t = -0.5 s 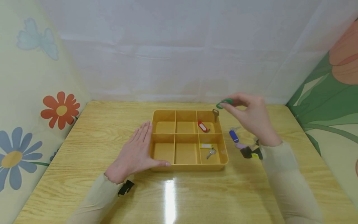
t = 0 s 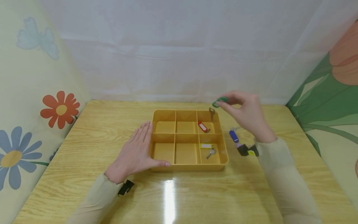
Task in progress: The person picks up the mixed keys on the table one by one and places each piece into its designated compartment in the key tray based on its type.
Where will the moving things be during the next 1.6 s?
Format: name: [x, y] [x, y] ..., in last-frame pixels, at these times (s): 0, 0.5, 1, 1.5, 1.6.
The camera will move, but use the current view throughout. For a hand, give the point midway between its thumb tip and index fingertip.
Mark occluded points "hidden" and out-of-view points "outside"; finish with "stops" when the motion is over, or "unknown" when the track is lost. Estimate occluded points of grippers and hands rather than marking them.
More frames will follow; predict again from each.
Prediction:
key with green tag: [216, 105] [215, 98] [212, 94] [210, 93] [209, 93]
right hand: [212, 103] [211, 97] [208, 92] [205, 90] [205, 90]

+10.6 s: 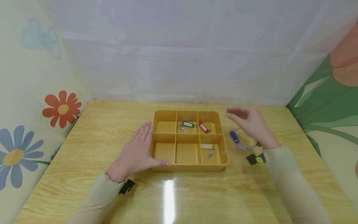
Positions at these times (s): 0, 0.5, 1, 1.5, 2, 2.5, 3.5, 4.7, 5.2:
right hand: [220, 112] [229, 111] [236, 110] [239, 112] [236, 117] [233, 122] [229, 130] [228, 135] [230, 134]

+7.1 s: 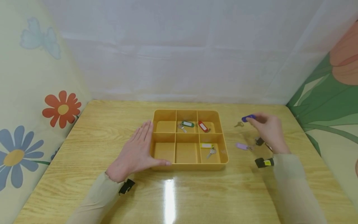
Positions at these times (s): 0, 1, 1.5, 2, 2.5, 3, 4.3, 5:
key with blue tag: [245, 119] [246, 115] [245, 114] [244, 112] [243, 112] [242, 112] [236, 112] [233, 112]
right hand: [243, 118] [243, 113] [244, 111] [243, 109] [241, 110] [240, 110] [234, 110] [231, 111]

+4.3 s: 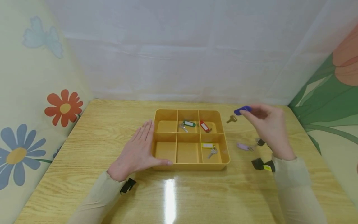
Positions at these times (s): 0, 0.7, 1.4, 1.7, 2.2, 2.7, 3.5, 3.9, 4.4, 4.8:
key with blue tag: [238, 113] [235, 113] [231, 114] [230, 114] [228, 115] [226, 117] [221, 119] [218, 121] [215, 122] [212, 123]
right hand: [236, 111] [233, 111] [230, 112] [229, 113] [227, 114] [225, 115] [220, 118] [218, 119] [214, 121] [211, 122]

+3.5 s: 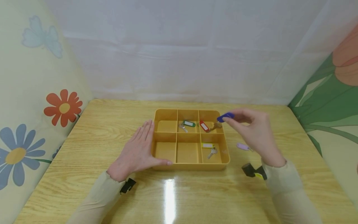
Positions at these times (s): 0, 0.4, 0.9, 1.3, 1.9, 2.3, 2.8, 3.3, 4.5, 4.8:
key with blue tag: [221, 119] [218, 121] [215, 122] [212, 123] [210, 125] [208, 126] [206, 128] [203, 131] [197, 138] [195, 139]
right hand: [220, 118] [218, 119] [214, 121] [211, 122] [208, 124] [206, 125] [202, 127] [199, 130] [192, 137] [190, 139]

